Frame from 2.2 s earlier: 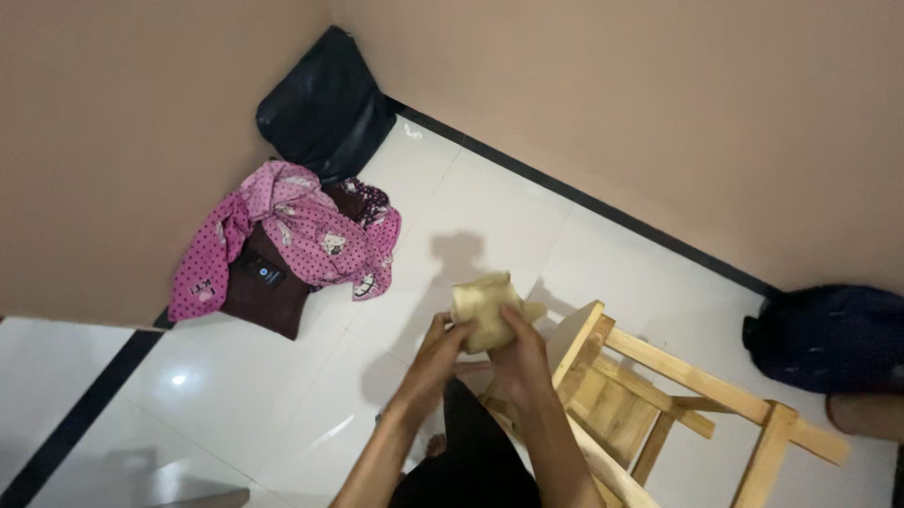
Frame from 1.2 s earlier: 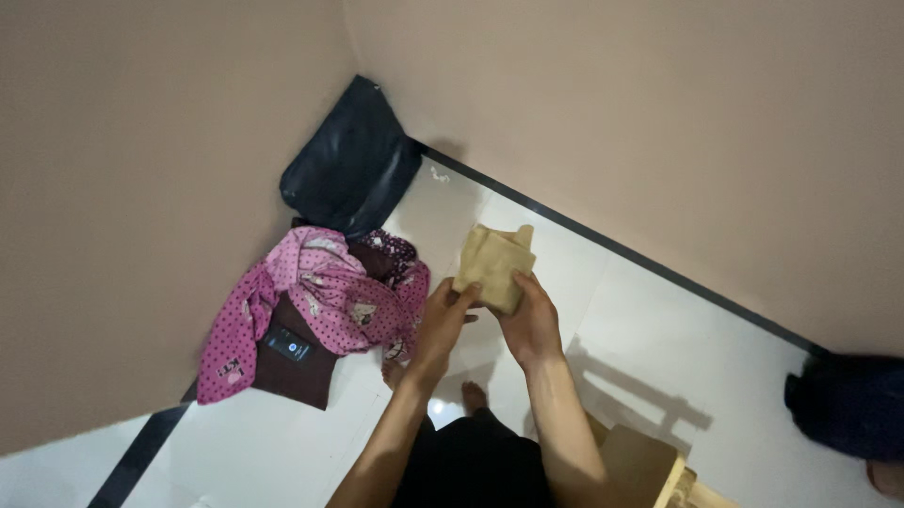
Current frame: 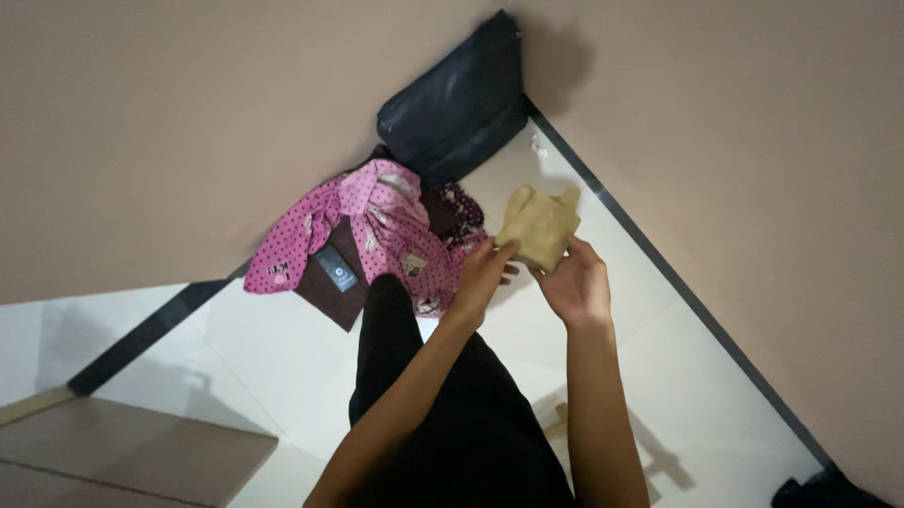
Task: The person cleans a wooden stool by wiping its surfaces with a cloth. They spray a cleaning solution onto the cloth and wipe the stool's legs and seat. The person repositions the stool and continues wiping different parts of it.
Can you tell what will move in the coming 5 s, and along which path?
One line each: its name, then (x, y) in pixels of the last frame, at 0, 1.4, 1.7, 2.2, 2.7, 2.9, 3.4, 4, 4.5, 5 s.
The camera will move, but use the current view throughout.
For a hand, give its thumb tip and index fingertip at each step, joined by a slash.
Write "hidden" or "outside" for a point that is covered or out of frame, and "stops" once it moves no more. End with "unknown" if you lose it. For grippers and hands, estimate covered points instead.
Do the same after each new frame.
folded yellow cloth: (538, 227) (540, 234) (540, 233) (541, 237) (546, 241) (545, 237) (562, 267) (634, 363) outside outside
left hand: (514, 244)/(515, 247) (522, 250)/(521, 254) (523, 250)/(520, 252) (524, 253)/(521, 258) (526, 252)/(524, 259) (525, 250)/(520, 247) (536, 268)/(535, 265) (608, 322)/(606, 332) (763, 495)/(750, 498) outside
right hand: (574, 237)/(549, 222) (570, 241)/(545, 230) (570, 241)/(545, 229) (571, 247)/(545, 234) (575, 247)/(552, 232) (575, 249)/(560, 242) (586, 287)/(575, 271) (650, 393)/(648, 378) outside outside

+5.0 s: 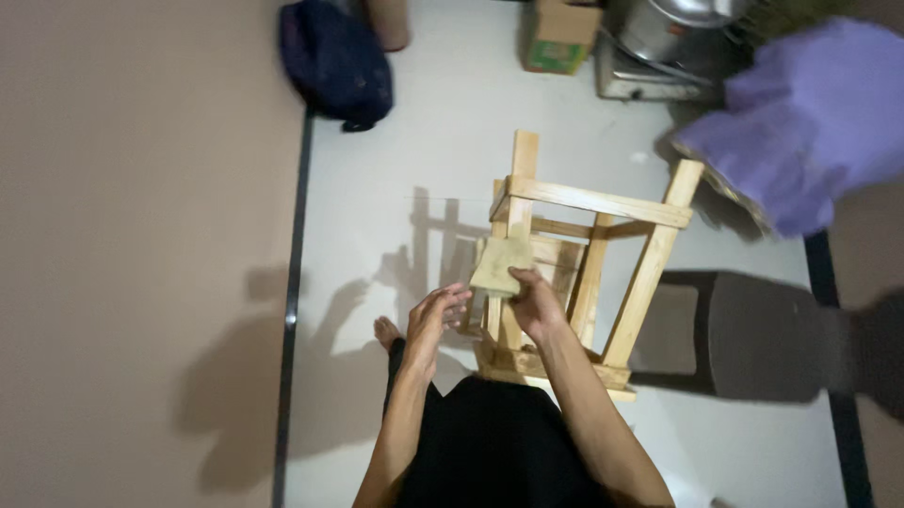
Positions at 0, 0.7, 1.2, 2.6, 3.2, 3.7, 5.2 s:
folded yellow cloth: (500, 265) (605, 203) (682, 159) (710, 149) (638, 119) (593, 103) (546, 101)
light wooden stool: (582, 275) (582, 275) (582, 275) (646, 221) (668, 199) (656, 152) (656, 152)
left hand: (446, 294)/(458, 285) (514, 149)/(524, 159) (548, 130)/(541, 133) (579, 129)/(582, 132) (587, 122)/(592, 125) (574, 87)/(581, 87) (542, 111)/(542, 128)
right hand: (513, 271)/(520, 260) (614, 206)/(615, 206) (654, 168)/(674, 152) (695, 154)/(711, 146) (607, 128)/(636, 114) (583, 107)/(606, 111) (553, 92)/(565, 123)

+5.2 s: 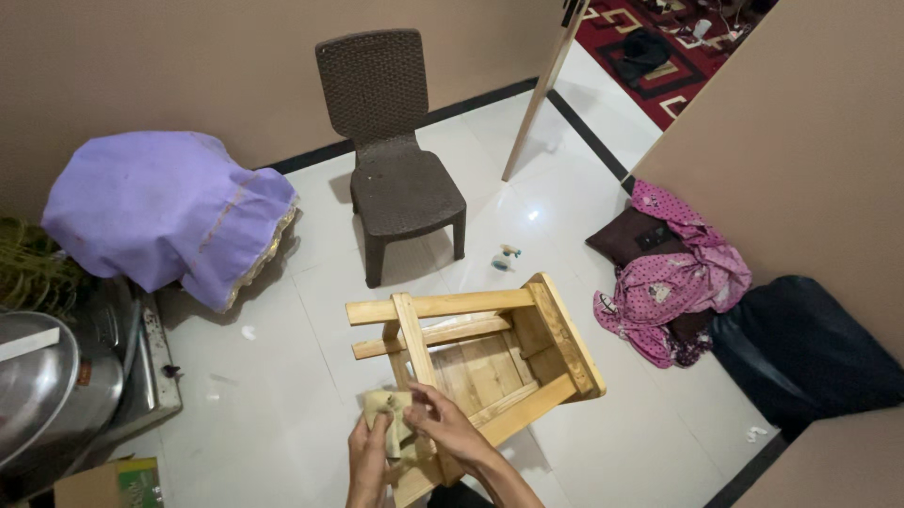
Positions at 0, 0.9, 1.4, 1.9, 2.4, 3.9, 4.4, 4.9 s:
folded yellow cloth: (387, 416) (406, 265) (433, 262) (396, 265) (411, 266) (400, 343) (408, 344) (431, 343)
light wooden stool: (480, 367) (496, 309) (484, 314) (480, 297) (473, 293) (446, 304) stops
left hand: (388, 416)/(393, 406) (408, 262)/(394, 260) (385, 269)/(385, 270) (356, 250)/(396, 267) (353, 255)/(381, 270) (385, 327)/(394, 336) (392, 333)/(400, 329) (410, 356)/(400, 340)
right hand: (407, 414)/(408, 387) (398, 281)/(426, 249) (429, 275)/(443, 265) (396, 285)/(404, 265) (409, 288)/(416, 270) (405, 338)/(417, 320) (422, 339)/(425, 328) (437, 337)/(441, 328)

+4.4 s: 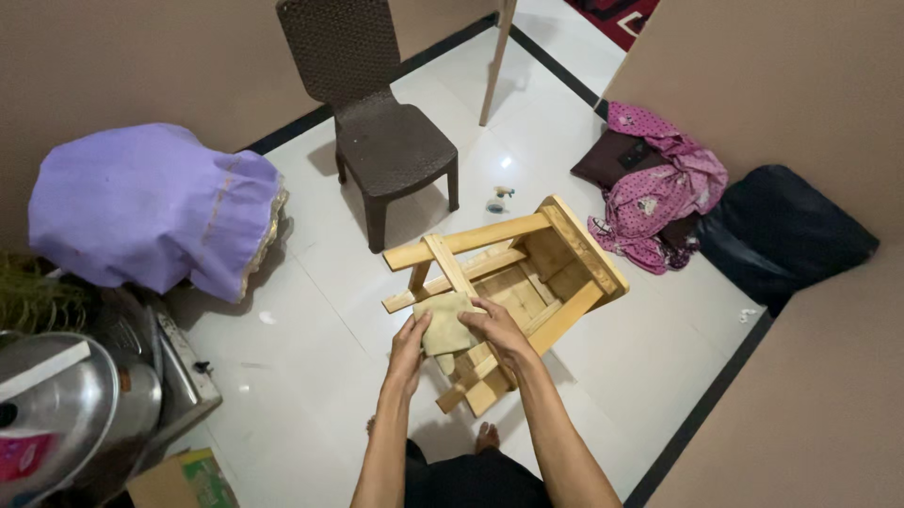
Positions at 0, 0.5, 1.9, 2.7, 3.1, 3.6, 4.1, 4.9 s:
folded yellow cloth: (446, 323) (469, 318) (445, 333) (388, 231) (403, 286) (451, 339) (443, 305) (486, 292)
light wooden stool: (506, 289) (506, 289) (474, 268) (456, 256) (454, 253) (463, 252) (465, 255) (449, 265)
left hand: (429, 315)/(434, 309) (452, 334)/(436, 320) (451, 348)/(411, 347) (453, 358)/(412, 344) (452, 357)/(414, 341) (446, 364)/(418, 342) (451, 355)/(419, 344) (451, 356)/(417, 345)
right hand: (461, 316)/(460, 304) (475, 311)/(475, 301) (477, 357)/(453, 338) (412, 233)/(391, 220) (435, 305)/(404, 296) (483, 351)/(456, 342) (469, 326)/(445, 301) (510, 312)/(498, 283)

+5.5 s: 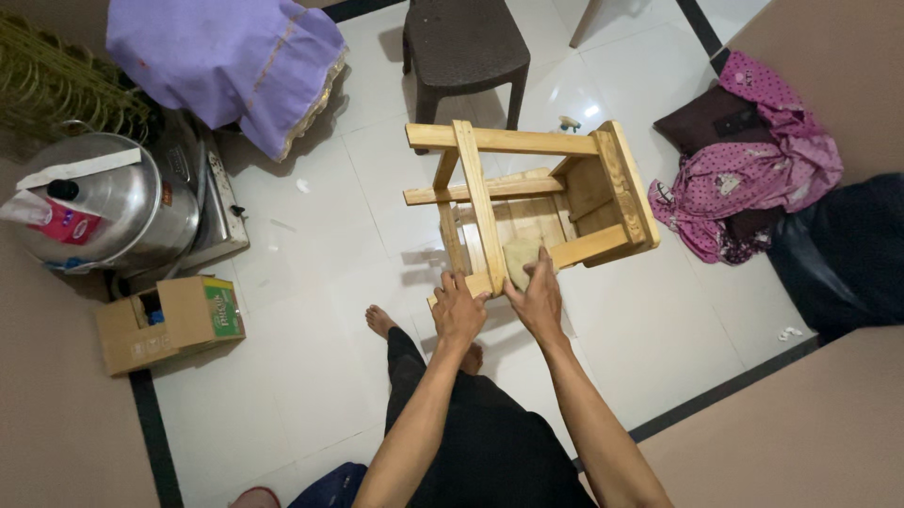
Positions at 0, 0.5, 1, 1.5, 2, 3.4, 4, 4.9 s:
folded yellow cloth: (521, 261) (520, 259) (585, 234) (608, 228) (525, 254) (615, 303) (526, 268) (548, 233)
light wooden stool: (531, 202) (530, 204) (522, 205) (537, 196) (547, 195) (527, 184) (541, 207) (536, 214)
left hand: (486, 296)/(460, 275) (487, 295)/(460, 273) (482, 302)/(456, 284) (491, 296)/(462, 274) (490, 284)/(465, 260) (513, 279)/(517, 277) (457, 258)/(455, 249) (433, 281)/(413, 277)
right hand: (508, 283)/(541, 250) (515, 288)/(524, 253) (604, 253)/(610, 224) (602, 248)/(609, 223) (538, 264)/(533, 242) (638, 288)/(616, 293) (538, 246)/(522, 258) (563, 212)/(553, 218)

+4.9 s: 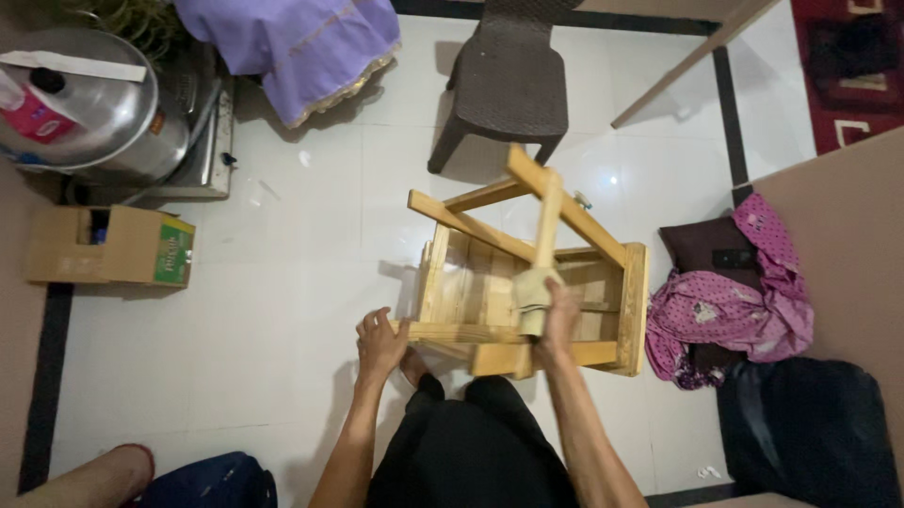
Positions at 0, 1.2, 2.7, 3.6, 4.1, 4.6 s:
folded yellow cloth: (533, 299) (627, 290) (606, 277) (410, 287) (398, 304) (443, 157)
light wooden stool: (525, 275) (521, 260) (502, 243) (502, 235) (495, 233) (509, 236)
left hand: (407, 320)/(388, 311) (390, 315)/(372, 316) (405, 320)/(387, 308) (372, 290)/(389, 271) (365, 285)/(386, 266) (376, 280)/(375, 257)
right hand: (551, 283)/(541, 285) (650, 269)/(617, 273) (615, 259)/(605, 256) (412, 301)/(410, 285) (394, 312)/(387, 288) (453, 175)/(451, 142)

